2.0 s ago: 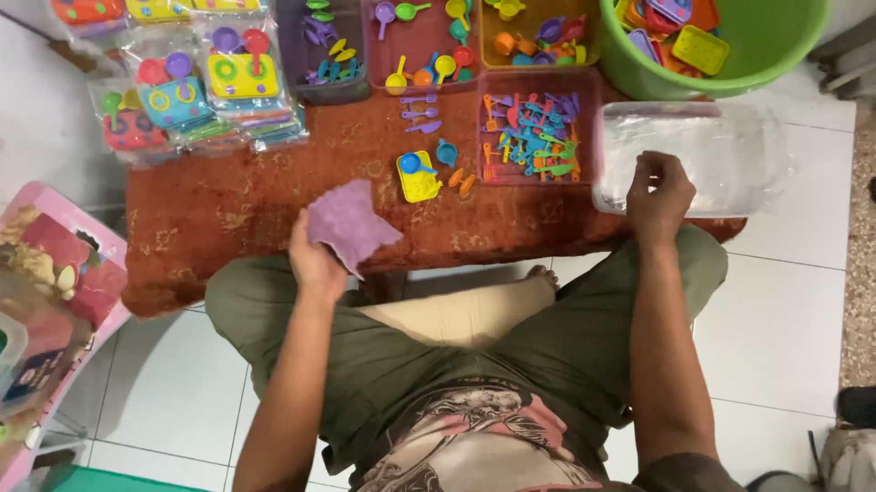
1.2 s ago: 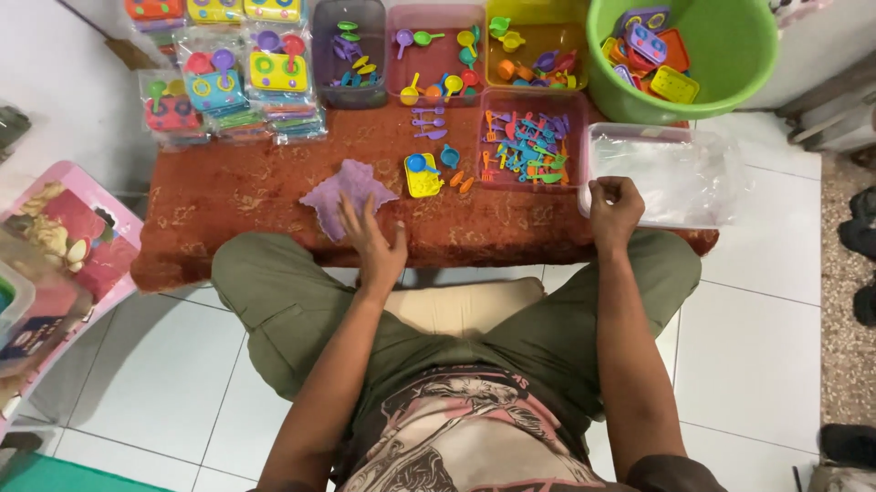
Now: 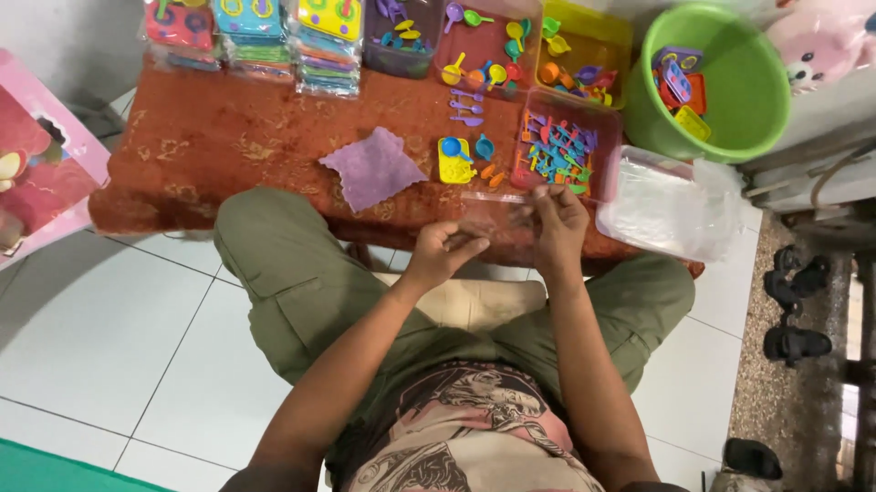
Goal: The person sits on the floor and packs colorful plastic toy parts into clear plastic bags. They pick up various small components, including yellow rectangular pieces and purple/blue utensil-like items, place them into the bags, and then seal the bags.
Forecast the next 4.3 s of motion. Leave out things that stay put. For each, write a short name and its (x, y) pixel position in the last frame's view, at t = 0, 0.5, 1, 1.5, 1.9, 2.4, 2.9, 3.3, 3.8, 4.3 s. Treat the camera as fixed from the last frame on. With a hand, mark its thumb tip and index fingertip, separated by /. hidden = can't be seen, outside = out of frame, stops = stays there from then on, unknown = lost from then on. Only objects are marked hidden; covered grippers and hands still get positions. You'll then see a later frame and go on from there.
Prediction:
clear plastic bag: (495, 221) (466, 212) (462, 183) (522, 119) (534, 104) (546, 100) (532, 109) (540, 92) (543, 129) (532, 119)
yellow toy stove: (456, 160) (456, 160) (483, 138) (562, 81) (573, 81) (587, 71) (643, 42) (573, 102) (582, 123) (591, 93)
left hand: (486, 242)/(486, 234) (462, 215)/(460, 205) (471, 192)/(468, 179) (544, 86)/(551, 49) (545, 95)/(546, 76) (548, 90)/(542, 86) (540, 102)/(530, 98) (538, 91)/(540, 80) (544, 113)/(527, 57) (540, 94)/(539, 86)
right hand: (536, 191)/(536, 193) (472, 221)/(462, 212) (487, 143)/(495, 134) (597, 65)/(569, 62) (593, 58)/(594, 60) (604, 52)/(607, 47) (674, 34)/(691, 16) (541, 96)/(561, 84) (584, 96)/(585, 103) (604, 67)/(600, 67)

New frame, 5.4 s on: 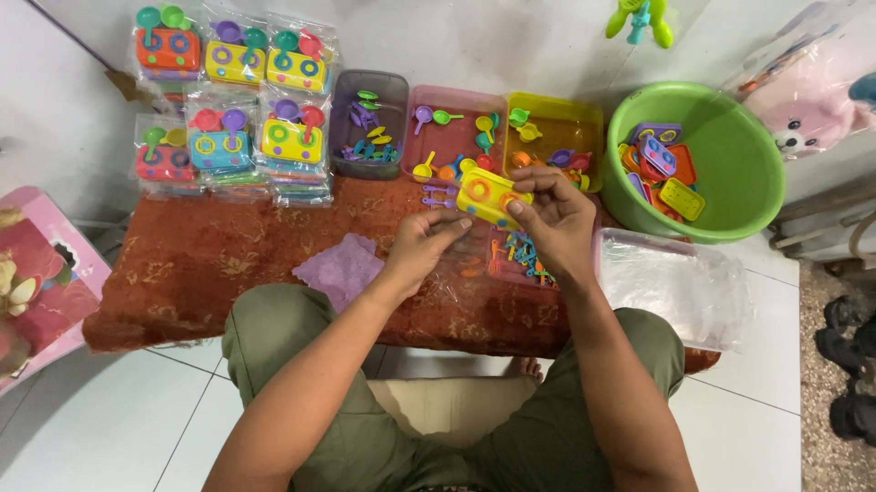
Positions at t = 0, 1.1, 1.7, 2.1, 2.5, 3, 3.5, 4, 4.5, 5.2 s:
clear plastic bag: (463, 267) (466, 264) (488, 262) (477, 267) (478, 260) (474, 241) (472, 219) (521, 184) (552, 182) (575, 167)
yellow toy stove: (493, 198) (488, 199) (487, 231) (481, 232) (477, 231) (479, 224) (473, 205) (526, 172) (566, 164) (584, 159)
left hand: (474, 222)/(475, 214) (471, 223)/(470, 218) (477, 226)/(477, 211) (471, 218)/(470, 189) (465, 214)/(465, 196) (470, 223)/(466, 201) (471, 246)/(462, 199) (469, 260)/(465, 229) (473, 261)/(472, 229) (469, 248)/(467, 222)
right hand: (509, 200)/(519, 187) (502, 204)/(516, 196) (504, 204)/(508, 196) (494, 213)/(501, 186) (488, 212)/(494, 193) (480, 222)/(486, 215) (504, 188)/(511, 191) (573, 138)/(571, 149) (620, 134)/(618, 148) (650, 134)/(649, 147)

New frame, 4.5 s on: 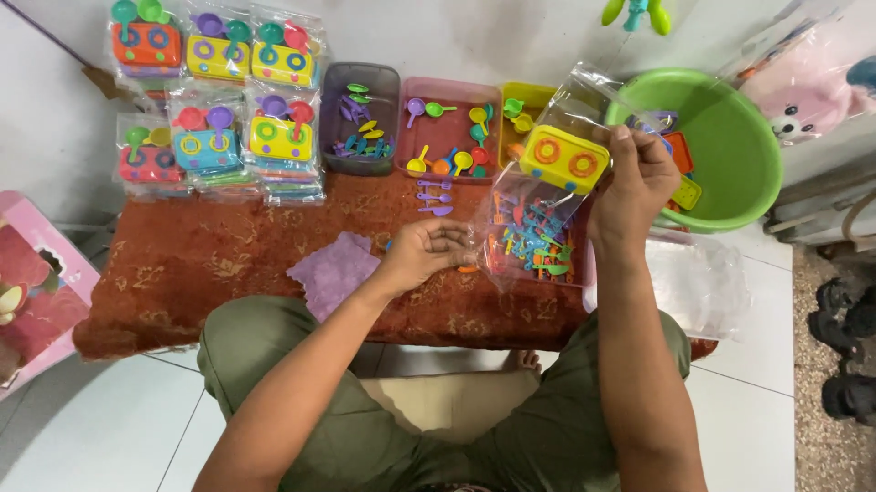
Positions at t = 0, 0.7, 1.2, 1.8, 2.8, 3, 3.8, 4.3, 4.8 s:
clear plastic bag: (550, 178) (574, 162) (567, 166) (512, 197) (475, 212) (470, 219) (458, 191) (454, 208) (465, 146)
yellow toy stove: (564, 159) (582, 153) (578, 155) (512, 195) (478, 227) (466, 252) (466, 244) (452, 226) (465, 220)
left hand: (471, 259)/(469, 227) (467, 246)/(463, 220) (453, 232)/(449, 209) (469, 233)/(451, 197) (463, 217)/(463, 210) (464, 220)/(460, 208) (456, 220)/(466, 209) (451, 209)/(440, 184) (472, 232)/(461, 206)
right hand: (619, 127)/(618, 142) (649, 126)/(648, 140) (641, 131)/(644, 149) (528, 165)/(536, 168) (487, 193)/(494, 196) (488, 191)/(495, 194) (513, 170)/(510, 160) (472, 199)/(479, 190) (486, 184)/(496, 173)

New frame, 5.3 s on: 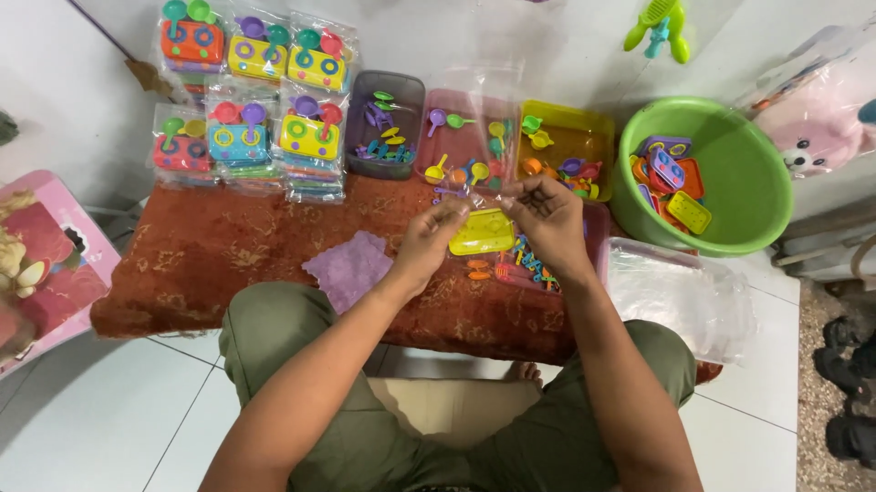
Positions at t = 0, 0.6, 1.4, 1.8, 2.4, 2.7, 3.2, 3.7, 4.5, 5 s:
clear plastic bag: (486, 164) (476, 154) (412, 164) (411, 165) (402, 169) (440, 205) (476, 232) (481, 233) stops
yellow toy stove: (480, 232) (474, 235) (419, 221) (415, 225) (409, 221) (421, 257) (447, 278) (454, 279) (462, 273) (479, 263)
pair of small yellow toy corn pieces: (409, 270) (409, 270) (409, 270) (422, 254) (440, 230) (514, 180) (530, 193) (517, 215) (492, 231) (494, 233)
left hand: (465, 210)/(468, 204) (463, 204)/(470, 203) (402, 166)/(416, 159) (401, 169)/(417, 164) (395, 165)/(410, 162) (434, 195)/(443, 193) (474, 235)/(479, 231) (485, 244)/(491, 225) (471, 224)/(486, 213) (496, 271)/(498, 228)
right hand: (500, 201)/(507, 188) (495, 201)/(502, 191) (426, 269)/(415, 266) (415, 273)/(409, 263) (448, 237)/(441, 227) (527, 182)/(533, 166) (538, 197)/(538, 180) (521, 208)/(513, 197) (499, 219)/(544, 158) (503, 220)/(508, 208)

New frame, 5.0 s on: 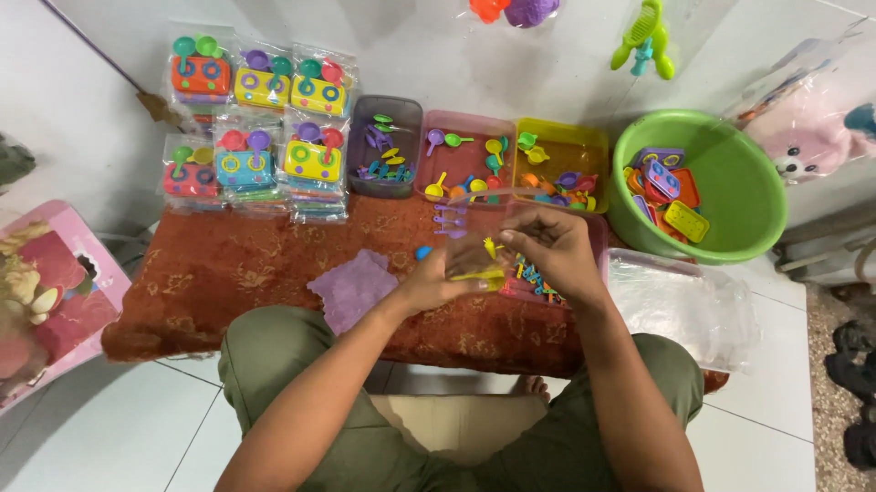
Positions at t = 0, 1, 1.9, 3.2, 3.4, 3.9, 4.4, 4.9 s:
clear plastic bag: (482, 243) (456, 343) (476, 358) (435, 390) (402, 381) (381, 341) (423, 356) (459, 413)
yellow toy stove: (478, 279) (465, 408) (478, 409) (441, 418) (415, 416) (398, 392) (425, 419) (456, 471)
pair of small yellow toy corn pieces: (490, 249) (473, 356) (484, 372) hidden hidden hidden hidden hidden
pair of orange toy carrots: (478, 286) (478, 286) (478, 286) (478, 286) (478, 286) (475, 305) (471, 331) (506, 332)
left hand: (494, 286)/(495, 244) (475, 398)/(487, 377) (469, 397)/(479, 370) (456, 416)/(457, 373) (407, 374)/(420, 347) (363, 349)/(403, 342) (410, 366)/(429, 343) (450, 415)/(469, 377)
right hand: (499, 236)/(503, 224) (485, 333)/(482, 329) (495, 373)/(502, 359) (459, 381)/(464, 374) (446, 384)/(448, 356) (457, 296)/(463, 285) (476, 325)/(463, 329) (506, 348)/(505, 344)

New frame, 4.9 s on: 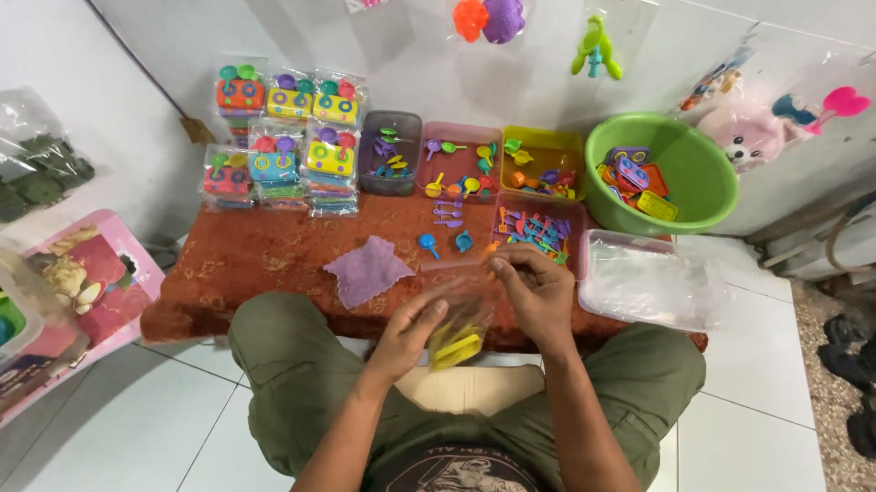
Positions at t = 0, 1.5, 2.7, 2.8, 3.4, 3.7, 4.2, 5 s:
clear plastic bag: (457, 312) (469, 310) (477, 328) (477, 326) (478, 303) (480, 301) (482, 302) (479, 294)
yellow toy stove: (456, 351) (463, 355) (467, 368) stops
pair of orange toy carrots: (493, 249) (455, 291) (459, 342) (457, 343) (461, 333) (463, 334) (458, 349) (456, 346)
left hand: (449, 302)/(464, 281) (452, 293)/(469, 288) (467, 358)/(472, 345) (469, 357)/(475, 346) (469, 360)/(475, 340) (468, 361)/(478, 345) (465, 362)/(473, 339) (450, 345)/(470, 334)
right hand: (494, 262)/(492, 259) (485, 280)/(505, 234) (481, 300)/(478, 280) (480, 302)/(478, 283) (473, 330)/(478, 310) (477, 327)/(479, 311) stops

